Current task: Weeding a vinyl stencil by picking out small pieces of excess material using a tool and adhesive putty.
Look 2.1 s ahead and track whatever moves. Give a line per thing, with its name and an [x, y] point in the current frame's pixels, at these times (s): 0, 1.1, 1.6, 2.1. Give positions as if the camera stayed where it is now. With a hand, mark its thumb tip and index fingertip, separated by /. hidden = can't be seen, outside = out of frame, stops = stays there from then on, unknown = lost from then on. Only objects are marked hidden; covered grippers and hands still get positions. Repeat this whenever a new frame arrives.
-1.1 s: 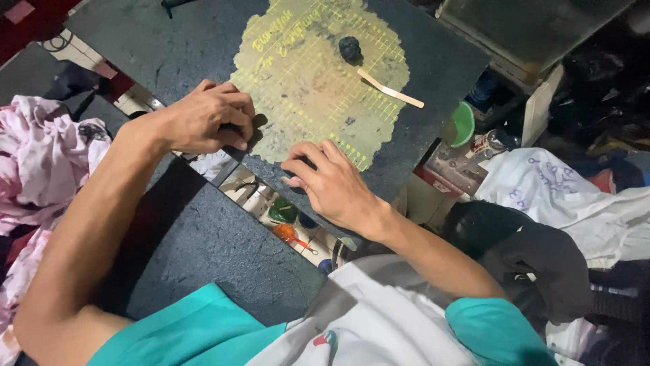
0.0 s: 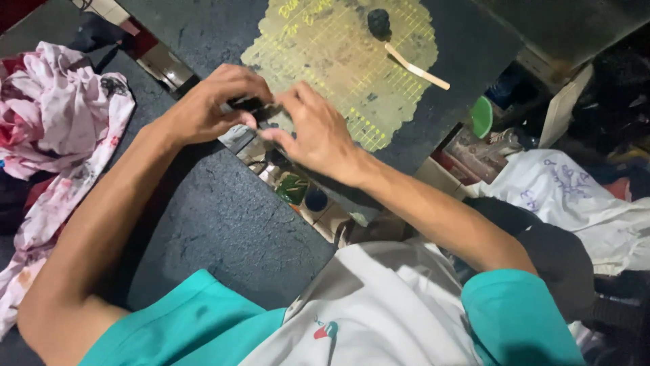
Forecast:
small black putty lump: [248, 105] [260, 119] [266, 120] [254, 123]
left hand: [264, 124]/[272, 104] [265, 108]/[274, 103] [258, 96]/[267, 106] [251, 103]/[256, 110]
right hand: [267, 138]/[274, 106] [446, 193]/[461, 200] [573, 227]/[539, 223] unknown

